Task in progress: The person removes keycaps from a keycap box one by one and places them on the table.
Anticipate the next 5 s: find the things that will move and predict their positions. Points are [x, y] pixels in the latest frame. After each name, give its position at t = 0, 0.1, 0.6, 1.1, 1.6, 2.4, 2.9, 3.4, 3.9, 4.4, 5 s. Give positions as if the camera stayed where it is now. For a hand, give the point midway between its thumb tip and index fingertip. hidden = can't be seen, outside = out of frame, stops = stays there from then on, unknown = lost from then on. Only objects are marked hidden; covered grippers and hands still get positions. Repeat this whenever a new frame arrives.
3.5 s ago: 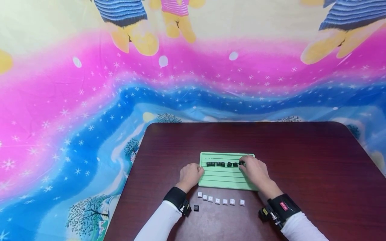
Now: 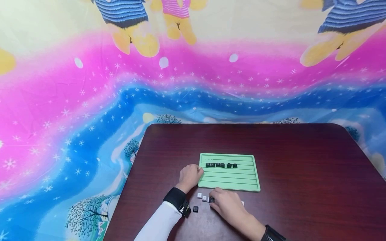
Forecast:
black keycap: [212, 199] [211, 201] [206, 206] [203, 209] stops
right hand: [212, 202] [211, 203] [207, 208] [203, 212] [204, 214] [203, 215] [202, 212] [205, 204] [211, 193] [219, 183] [226, 176]

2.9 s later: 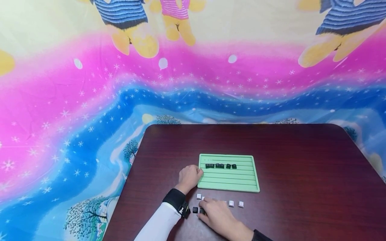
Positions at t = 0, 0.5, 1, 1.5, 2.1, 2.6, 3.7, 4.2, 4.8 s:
right hand: [201, 212] [204, 205] [211, 193] [218, 183] [225, 177] [229, 172] [237, 167] stops

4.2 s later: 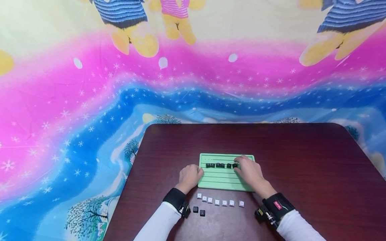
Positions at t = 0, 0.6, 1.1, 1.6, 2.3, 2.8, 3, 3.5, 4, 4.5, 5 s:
black keycap: [235, 165] [235, 165] [236, 164] [234, 164] [232, 167] [230, 171] [229, 174] [226, 177] [223, 183] [219, 192] [216, 200]
right hand: [237, 166] [236, 166] [237, 167] [236, 166] [233, 168] [231, 173] [230, 176] [227, 180] [224, 186] [221, 195] [217, 202]

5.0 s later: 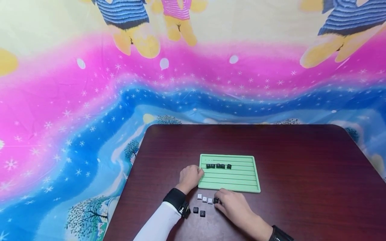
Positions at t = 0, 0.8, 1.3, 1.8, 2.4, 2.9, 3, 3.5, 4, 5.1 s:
black keycap: [216, 201] [211, 215] [211, 218] stops
right hand: [218, 203] [213, 218] [213, 221] [213, 220] [213, 217] [215, 209] [216, 206] [220, 192] [221, 184] [230, 175]

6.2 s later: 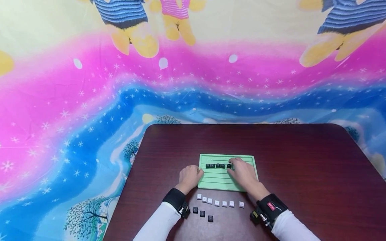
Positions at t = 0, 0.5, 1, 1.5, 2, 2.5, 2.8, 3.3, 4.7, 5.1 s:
black keycap: [229, 166] [229, 166] [230, 165] [228, 167] [227, 170] [226, 175] [225, 178] [223, 182] [220, 201] [220, 210]
right hand: [231, 166] [230, 167] [231, 168] [229, 168] [228, 173] [227, 177] [226, 180] [224, 185] [222, 204] [221, 212]

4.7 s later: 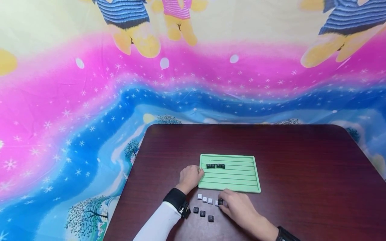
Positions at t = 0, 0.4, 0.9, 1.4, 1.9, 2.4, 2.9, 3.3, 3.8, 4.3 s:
black keycap: [221, 202] [220, 210] [219, 217] stops
right hand: [222, 204] [221, 212] [222, 219] [222, 222] [222, 221] [220, 218] [222, 208] [221, 201] [222, 194] [223, 187]

